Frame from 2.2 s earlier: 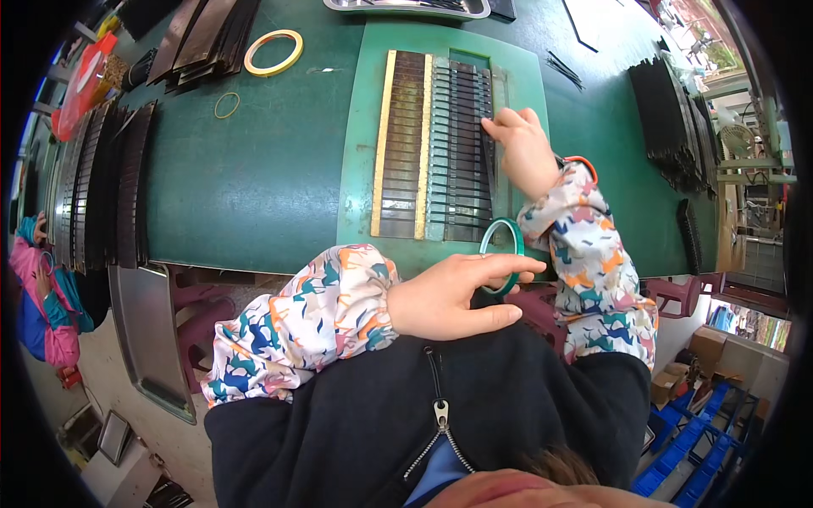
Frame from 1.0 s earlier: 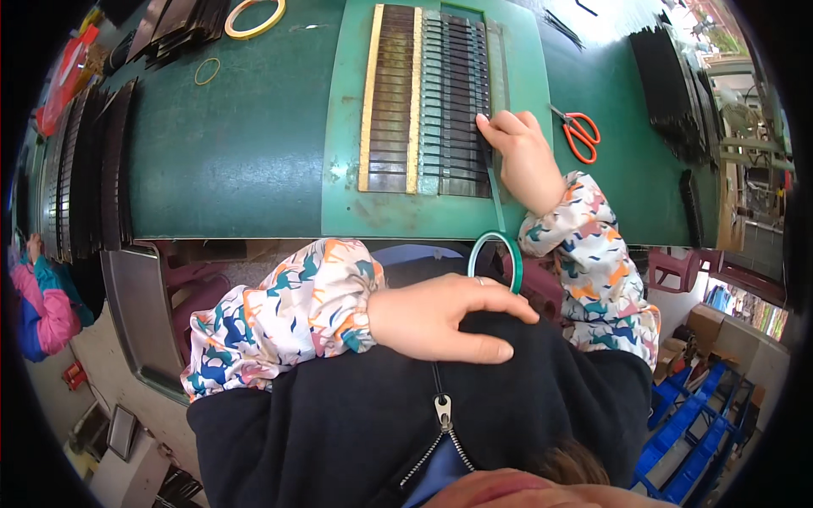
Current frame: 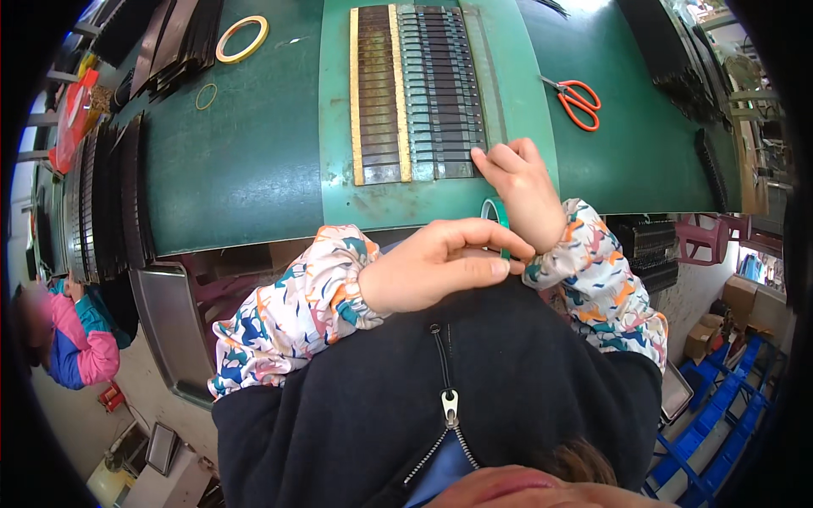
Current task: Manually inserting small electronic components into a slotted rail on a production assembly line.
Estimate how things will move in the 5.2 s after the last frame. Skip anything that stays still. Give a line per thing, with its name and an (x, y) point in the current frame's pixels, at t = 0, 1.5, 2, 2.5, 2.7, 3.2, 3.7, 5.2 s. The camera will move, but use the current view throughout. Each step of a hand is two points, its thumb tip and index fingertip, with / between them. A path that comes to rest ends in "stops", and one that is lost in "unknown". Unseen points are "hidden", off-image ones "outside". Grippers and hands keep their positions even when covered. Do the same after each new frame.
green tape roll: (495, 226) (247, 293) hidden hidden hidden hidden hidden hidden
dark strip with taped row of components: (445, 91) (445, 91) (465, 96) (642, 126) (647, 160) (648, 127) stops
dark brown backing strip: hidden hidden hidden hidden (129, 177) (323, 81) (447, 97) (454, 93)
left hand: (501, 273)/(529, 248) (233, 251)/(247, 255) (252, 258)/(241, 275) (145, 201)/(123, 189) (137, 201)/(121, 185) (306, 69)/(350, 80) (372, 65)/(379, 56) (331, 63)/(343, 62)
right hand: (491, 183)/(478, 153) (475, 29)/(465, 12) outside (690, 194)/(682, 190) (679, 223)/(669, 216) (515, 77)/(503, 59) (484, 71)/(483, 57) outside

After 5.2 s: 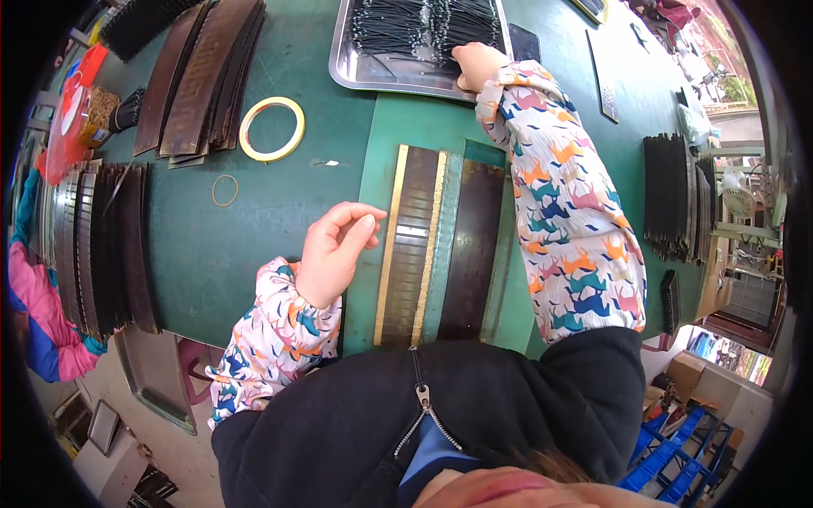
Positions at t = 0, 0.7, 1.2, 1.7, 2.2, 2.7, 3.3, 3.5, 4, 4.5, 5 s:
bunch of thin black wired components: (457, 53) (504, 113) (506, 228) (514, 176) (499, 173) (530, 186) (506, 179) (496, 177) (494, 177) (530, 182) (496, 193)
left hand: (371, 221)/(381, 216) (404, 227)/(413, 222) (478, 236)/(479, 224) (453, 277)/(461, 251) (444, 204)/(452, 182) (458, 195)/(461, 178) (438, 194)/(437, 183) (437, 205)/(438, 195) (435, 208)/(442, 194) (438, 209)/(448, 186) (451, 202)/(453, 203)
right hand: (464, 78)/(462, 67) (500, 124)/(500, 121) (496, 239)/(492, 239) (502, 178)/(503, 181) (489, 176)/(495, 180) (511, 190)/(515, 189) (490, 184)/(492, 189) (483, 183)/(485, 188) (481, 185)/(482, 189) (521, 193)/(521, 192) (483, 203)/(482, 201)

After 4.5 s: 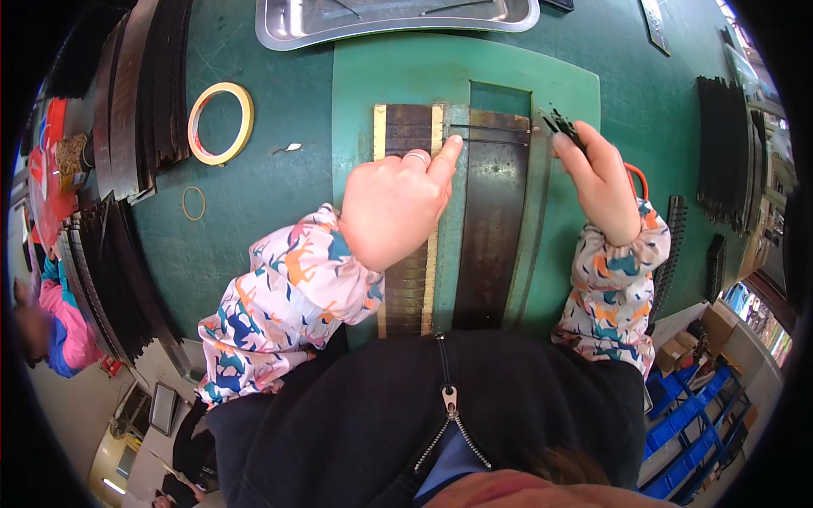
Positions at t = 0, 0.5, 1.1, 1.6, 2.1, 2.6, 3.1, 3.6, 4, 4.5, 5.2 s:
bunch of thin black wired components: (564, 130) (516, 152) (515, 141) (529, 141) (506, 158) (550, 173) (513, 171) (507, 162) (514, 176) (492, 179) (502, 195)
left hand: (440, 175)/(451, 143) (451, 173)/(457, 170) (437, 191)/(443, 176) (433, 191)/(456, 154) (439, 205)/(454, 178) (444, 200)/(449, 167) (440, 206)/(433, 192) (437, 212)/(453, 185) (437, 217)/(451, 188) (437, 225)/(455, 196) (433, 236)/(447, 217)
right hand: (552, 146)/(552, 142) (498, 168)/(498, 161) (500, 153)/(507, 154) (518, 150)/(526, 148) (493, 168)/(501, 169) (541, 186)/(539, 179) (506, 187)/(509, 180) (497, 174)/(501, 169) (503, 189)/(509, 186) (481, 190)/(493, 188) (496, 211)/(502, 216)

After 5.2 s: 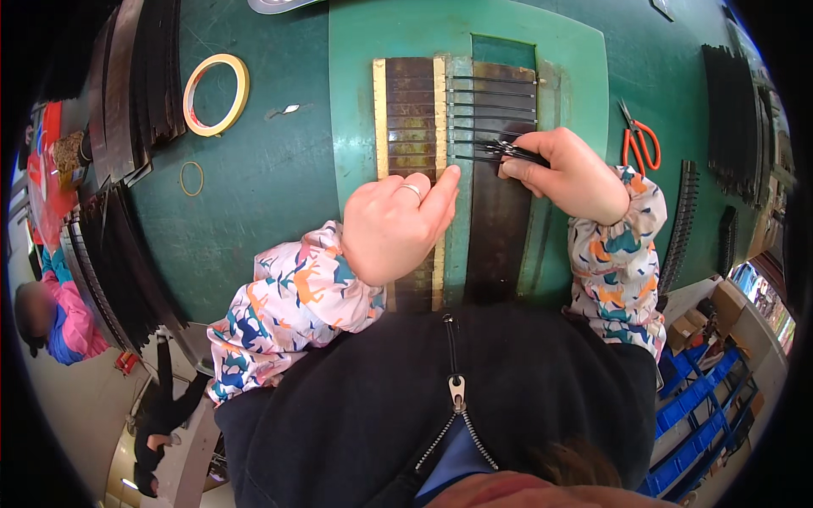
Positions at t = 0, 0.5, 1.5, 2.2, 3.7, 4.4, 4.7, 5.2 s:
bunch of thin black wired components: (512, 151) (510, 143) (515, 198) (509, 161) (518, 170) (575, 166) (514, 178) (504, 174)
left hand: (440, 195)/(455, 173) (438, 192)/(460, 157) (489, 202)/(482, 180) (442, 208)/(447, 191) (442, 212)/(444, 196) (446, 214)/(460, 182) (447, 224)/(456, 200) (444, 224)/(461, 192)
right hand: (506, 167)/(512, 174) (506, 162)/(516, 165) (510, 205)/(509, 195) (503, 175)/(502, 168) (509, 182)/(517, 178) (543, 180)/(548, 173) (499, 194)/(506, 192) (494, 189)/(503, 186)

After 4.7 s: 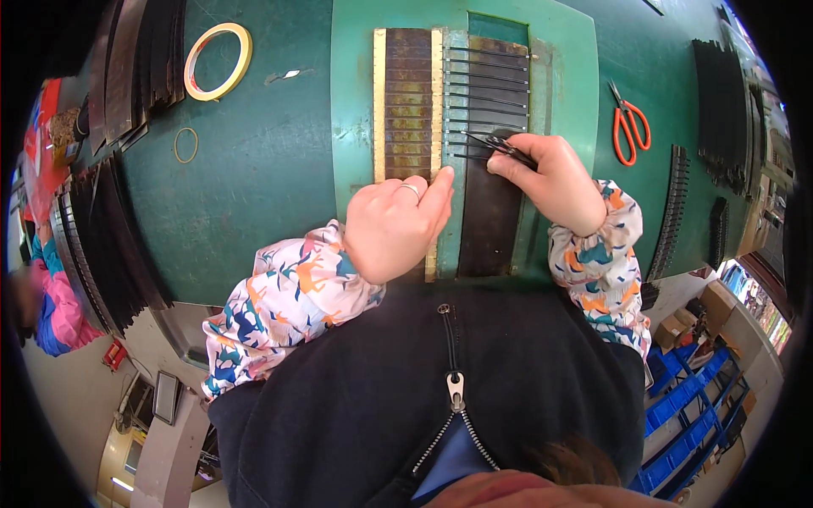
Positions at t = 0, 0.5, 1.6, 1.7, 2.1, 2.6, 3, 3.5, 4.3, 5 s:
bunch of thin black wired components: (508, 150) (499, 147) (511, 158) (534, 155) (506, 170) (504, 171) (488, 224) (499, 199) (507, 179) (493, 193)
left hand: (441, 193)/(451, 168) (439, 194)/(456, 161) (434, 205)/(456, 168) (432, 205)/(455, 167) (433, 219)/(450, 192) (428, 214)/(453, 180) (471, 239)/(472, 207) (447, 220)/(446, 222) (437, 222)/(452, 199) (433, 234)/(444, 214)
right hand: (494, 165)/(501, 165) (489, 160)/(497, 159) (506, 171)/(516, 178) (525, 170)/(531, 178) (493, 183)/(502, 193) (500, 182)/(510, 189) (491, 232)/(490, 223) (491, 214)/(497, 210) (493, 186)/(505, 179) (477, 200)/(485, 197)

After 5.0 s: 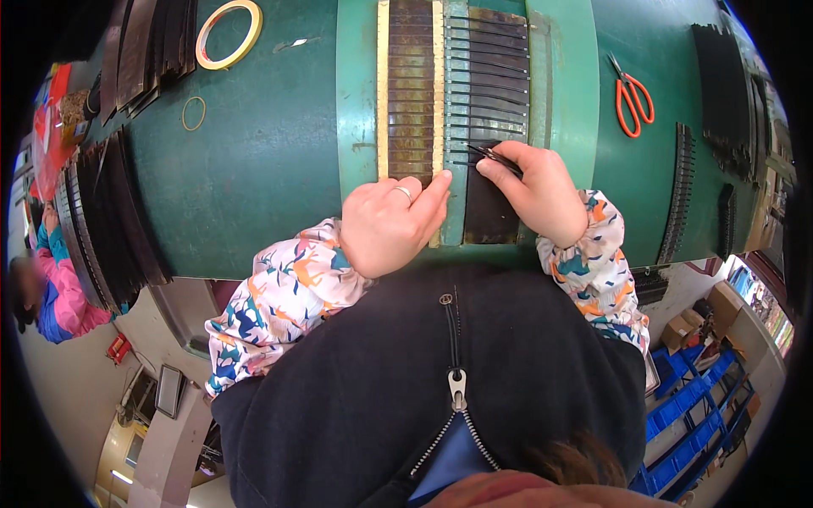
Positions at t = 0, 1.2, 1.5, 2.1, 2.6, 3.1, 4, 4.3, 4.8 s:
bunch of thin black wired components: (498, 159) (498, 169) (498, 165) (497, 204) (502, 174) (528, 176) (501, 183) (528, 182) (484, 201)
left hand: (437, 200)/(448, 177) (435, 204)/(436, 191) (444, 206)/(453, 181) (454, 223)/(455, 204) (434, 217)/(441, 200) (440, 214)/(455, 187) (435, 229)/(450, 206) (439, 229)/(451, 201) (434, 241)/(444, 224)
right hand: (482, 165)/(490, 165) (484, 177)/(493, 176) (483, 173)/(494, 173) (483, 216)/(487, 207) (489, 185)/(497, 179) (521, 181)/(527, 180) (488, 190)/(497, 188) (524, 187)/(526, 185) (472, 208)/(478, 212)

